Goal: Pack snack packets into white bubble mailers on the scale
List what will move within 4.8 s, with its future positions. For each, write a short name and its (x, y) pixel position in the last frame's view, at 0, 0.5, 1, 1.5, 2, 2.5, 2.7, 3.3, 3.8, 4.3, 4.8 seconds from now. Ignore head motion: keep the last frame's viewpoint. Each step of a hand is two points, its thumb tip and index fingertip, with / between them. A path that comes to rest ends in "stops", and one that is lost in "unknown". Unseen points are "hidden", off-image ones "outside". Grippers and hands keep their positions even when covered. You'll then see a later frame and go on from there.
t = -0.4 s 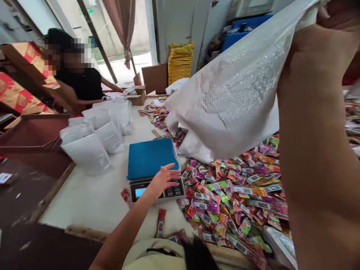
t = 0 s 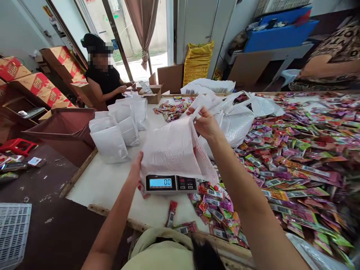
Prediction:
bunch of colourful long snack packets: hidden hidden hidden hidden hidden (194, 151) (198, 153) (258, 173) (257, 172) (250, 183) (250, 183)
left hand: (143, 150)/(148, 153) (141, 142)/(140, 145) (128, 146)/(123, 147) (129, 147)/(125, 148) (131, 150)/(127, 150) (131, 154)/(127, 152) (128, 155)/(125, 153) (127, 153)/(124, 154) (127, 155)/(124, 155) (127, 156)/(124, 156) (131, 152)/(130, 153)
right hand: (192, 116)/(192, 110) (202, 137)/(203, 134) (200, 158)/(199, 156) (192, 160)/(191, 154) (187, 157)/(185, 153) (191, 156)/(193, 156) (198, 157)/(202, 155) (253, 173)/(270, 176) (253, 174)/(268, 174) (260, 181)/(261, 173) (180, 160)/(176, 154)

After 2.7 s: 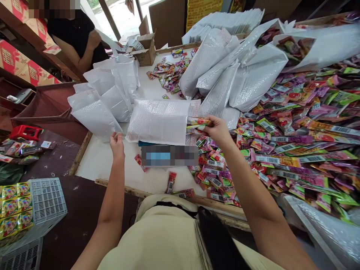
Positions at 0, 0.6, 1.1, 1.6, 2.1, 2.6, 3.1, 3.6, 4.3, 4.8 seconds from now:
bunch of colourful long snack packets: (198, 123) (270, 141) (269, 140) (256, 151) (256, 151) hidden hidden hidden hidden hidden
orange snack packet with barcode: hidden hidden hidden hidden hidden hidden (212, 140) (250, 141) (251, 142) (255, 149)
right hand: (197, 128)/(202, 126) (263, 141)/(284, 142) (263, 142)/(282, 141) (269, 148)/(272, 139) (177, 133)/(173, 127) (199, 135)/(190, 116) (220, 146)/(208, 134) (257, 153)/(250, 140) (257, 155)/(252, 142) (256, 151)/(257, 138)

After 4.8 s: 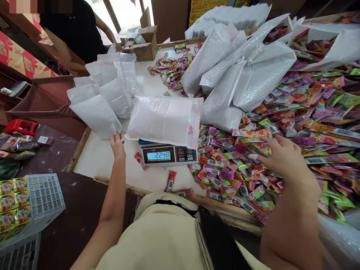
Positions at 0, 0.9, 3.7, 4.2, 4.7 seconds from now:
white bubble mailer: (164, 120) (163, 121) (77, 129) stops
white bubble mailer: hidden hidden hidden (285, 22) (157, 106)
left hand: (115, 132)/(119, 131) (123, 121)/(126, 124) (120, 147)/(110, 142) (171, 120)/(207, 128) unknown
right hand: (257, 151)/(258, 138) (193, 124)/(191, 121) unknown

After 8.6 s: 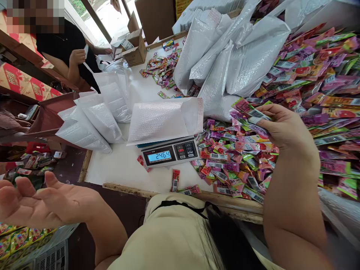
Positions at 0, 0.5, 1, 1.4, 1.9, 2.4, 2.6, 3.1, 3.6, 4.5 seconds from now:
red snack packet: hidden hidden hidden (190, 118) (233, 113) (229, 119) (229, 119) (230, 122) hidden hidden
right hand: (246, 118)/(252, 113) (230, 122)/(227, 114) unknown

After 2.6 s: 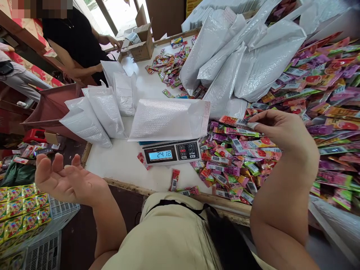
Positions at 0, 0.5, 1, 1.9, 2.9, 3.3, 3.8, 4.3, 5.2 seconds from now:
bunch of green and pink snack packets: hidden hidden hidden (195, 112) (262, 126) (257, 126) (254, 128) (252, 128) (249, 129)
left hand: (78, 172)/(44, 166) (81, 170)/(47, 162) (85, 167)/(53, 158) (91, 162)/(72, 154) (96, 159)/(80, 151) (96, 159)/(80, 151) (99, 157)/(84, 149) (100, 155)/(86, 147) (107, 151)/(93, 143)
right hand: (253, 127)/(250, 123) (252, 129)/(250, 125) (193, 128)/(188, 119) (200, 121)/(197, 118) (279, 133)/(289, 129) (272, 133)/(280, 128) (270, 134)/(277, 130) (267, 133)/(274, 130) (265, 134)/(270, 130)

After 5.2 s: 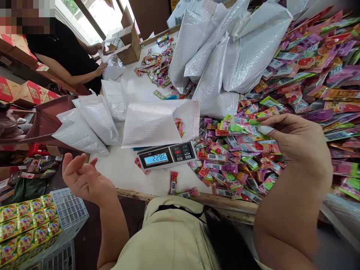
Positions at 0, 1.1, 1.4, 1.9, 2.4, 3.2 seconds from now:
white bubble mailer: (160, 124) (160, 124) (160, 124) (160, 124) (160, 124) (89, 134)
left hand: (92, 167)/(78, 160) (95, 163)/(83, 157) (96, 161)/(85, 156) (102, 160)/(93, 155) (101, 157)/(97, 153) (107, 169)/(106, 166)
right hand: (257, 129)/(262, 125) (262, 125)/(256, 121) (184, 122)/(175, 119) (276, 119)/(265, 106) (230, 121)/(224, 117) (30, 175)/(36, 183)

